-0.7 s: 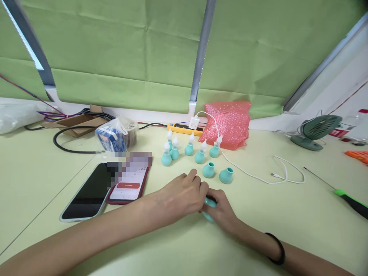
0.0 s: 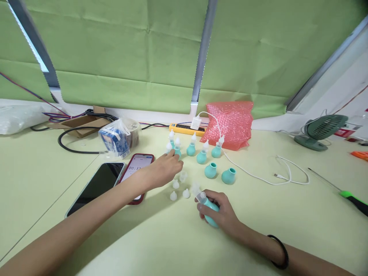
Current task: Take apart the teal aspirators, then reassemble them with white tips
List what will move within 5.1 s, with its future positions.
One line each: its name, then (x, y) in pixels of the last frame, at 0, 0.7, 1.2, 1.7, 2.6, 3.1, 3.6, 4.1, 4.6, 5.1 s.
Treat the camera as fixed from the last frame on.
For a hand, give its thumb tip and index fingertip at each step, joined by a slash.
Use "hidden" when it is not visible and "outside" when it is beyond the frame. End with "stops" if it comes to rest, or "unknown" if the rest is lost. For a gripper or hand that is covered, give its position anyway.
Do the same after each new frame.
teal aspirator bulb: (211, 212) (215, 224) (218, 234) (207, 247) (216, 179) (209, 184) (213, 181) (213, 181) (216, 180) (216, 180)
teal aspirator bulb: (169, 151) (169, 151) (169, 151) (169, 151) (169, 151) (169, 151) (170, 154) (165, 149) (187, 134) (226, 201)
white aspirator tip: (169, 146) (169, 146) (169, 146) (169, 146) (169, 146) (169, 146) (175, 139) (183, 130) (192, 119) (230, 179)
left hand: (171, 165)/(174, 172) (218, 212)/(201, 205) (220, 218)/(202, 220) (221, 210)/(196, 223) (178, 171)/(179, 168) (179, 164)/(180, 161) (174, 149)/(174, 137) (168, 155)/(170, 152) (186, 147)/(192, 142) (227, 226)/(228, 213)
right hand: (199, 205)/(201, 210) (198, 221)/(204, 221) (202, 234)/(204, 244) (197, 244)/(195, 244) (215, 176)/(214, 174) (212, 179)/(213, 178) (212, 177)/(215, 175) (212, 177)/(215, 176) (219, 182)/(225, 166) (229, 203)/(217, 198)

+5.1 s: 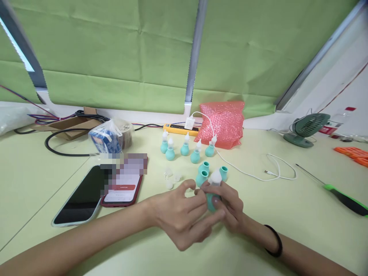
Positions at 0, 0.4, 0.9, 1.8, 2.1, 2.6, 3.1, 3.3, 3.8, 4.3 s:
teal aspirator bulb: (212, 198) (204, 215) (206, 217) (208, 203) (208, 202) (209, 203) (210, 202) (211, 203) stops
white aspirator tip: (216, 176) (191, 173) (173, 170) hidden hidden hidden hidden hidden hidden hidden
left hand: (212, 222)/(214, 210) (210, 208)/(183, 216) (176, 176)/(174, 171) (204, 187)/(198, 195) (201, 182)/(196, 192) (199, 182)/(200, 187) (199, 185)/(198, 186) (202, 190)/(203, 183) (203, 187)/(206, 188) (201, 189)/(202, 189)
right hand: (217, 200)/(204, 196) (207, 228)/(204, 236) (200, 221)/(197, 205) (207, 189)/(209, 191) (207, 186)/(208, 189) (208, 185)/(210, 190) (209, 183)/(211, 190) (209, 184)/(212, 191) (210, 185)/(214, 191) (210, 187)/(214, 192)

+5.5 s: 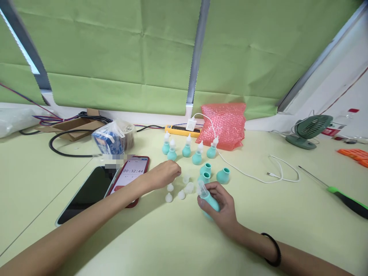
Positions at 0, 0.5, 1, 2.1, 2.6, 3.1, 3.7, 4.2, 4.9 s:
teal aspirator bulb: (210, 203) (209, 216) (208, 221) (214, 199) (217, 189) stops
teal aspirator bulb: (172, 154) (172, 154) (172, 154) (172, 154) (172, 154) (174, 155) (211, 202) (210, 209) (207, 210)
white aspirator tip: (173, 143) (173, 143) (173, 143) (173, 143) (173, 143) (175, 144) (207, 173) hidden hidden
left hand: (180, 172)/(176, 180) (209, 198)/(192, 205) (211, 195)/(190, 205) (182, 165)/(178, 164) (177, 162)/(181, 149) (178, 162)/(181, 148) (213, 188)/(213, 155) (202, 179)/(186, 195) (198, 188)/(180, 193)
right hand: (199, 200)/(203, 194) (195, 211)/(201, 211) (193, 221)/(199, 226) (212, 187)/(217, 193) (215, 181)/(225, 188) (213, 183)/(222, 186) (206, 217)/(208, 205) (207, 214)/(197, 209) (208, 214)/(194, 211)

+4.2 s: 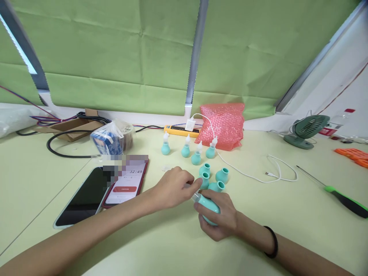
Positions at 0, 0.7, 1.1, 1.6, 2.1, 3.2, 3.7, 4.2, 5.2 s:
teal aspirator bulb: (209, 209) (206, 210) (201, 203) (200, 198) (199, 197) (199, 205) (200, 201) stops
left hand: (201, 179)/(185, 195) (197, 188)/(180, 193) (191, 179)/(183, 182) (192, 181)/(191, 183) (189, 186)/(181, 195) (190, 197)/(188, 200) (187, 195)/(184, 202) (187, 194)/(184, 203) (186, 195)/(191, 200)
right hand: (206, 214)/(196, 209) (207, 214)/(193, 211) (202, 208)/(190, 201) (202, 203)/(188, 197) (203, 202)/(188, 199) (198, 205)/(189, 209) (201, 202)/(190, 205) (202, 202)/(191, 206) (202, 202)/(191, 208)

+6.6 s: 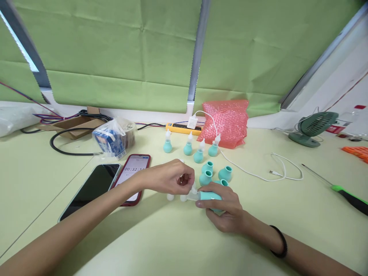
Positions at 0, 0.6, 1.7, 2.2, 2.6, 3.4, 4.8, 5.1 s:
teal aspirator bulb: (210, 200) (210, 200) (215, 200) (219, 207) (216, 236) (209, 207) (205, 197) (207, 194)
teal aspirator bulb: (167, 146) (167, 146) (167, 146) (167, 146) (167, 146) (167, 146) (167, 145) (179, 153)
left hand: (185, 188)/(188, 192) (193, 193)/(197, 193) (181, 175)/(186, 179) (208, 186)/(192, 200) (222, 204)/(192, 213) (184, 169)/(187, 164) (168, 137)/(171, 135) (176, 143)/(180, 118)
right hand: (211, 203)/(199, 207) (212, 204)/(199, 208) (215, 204)/(202, 197) (210, 209)/(213, 198) (211, 238)/(207, 245) (201, 200)/(204, 205) (221, 197)/(203, 194) (222, 200)/(198, 191)

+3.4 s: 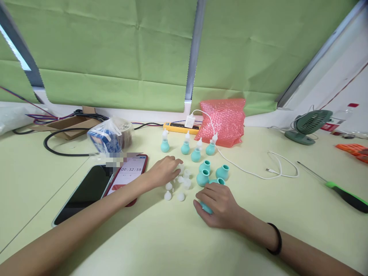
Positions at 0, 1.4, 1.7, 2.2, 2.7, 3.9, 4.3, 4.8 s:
teal aspirator bulb: (206, 206) (201, 196) (203, 193) stops
teal aspirator bulb: (165, 146) (163, 144) (172, 152) (205, 225) (209, 226) (192, 225) (193, 229) (193, 234)
white aspirator tip: (165, 133) (162, 134) (165, 132) (179, 216) (177, 183) hidden hidden hidden
left hand: (180, 169)/(183, 164) (164, 137)/(167, 135) (170, 142)/(174, 117) (183, 222)/(176, 219) (177, 188)/(176, 183) (178, 211)/(183, 217) (180, 214)/(180, 217) (176, 214)/(182, 216)
right hand: (197, 200)/(200, 204) (217, 196)/(199, 193) (218, 199)/(194, 190) (198, 235)/(190, 217) (197, 218)/(195, 216) (191, 210)/(188, 223) (191, 212)/(186, 226) (192, 214)/(190, 231)

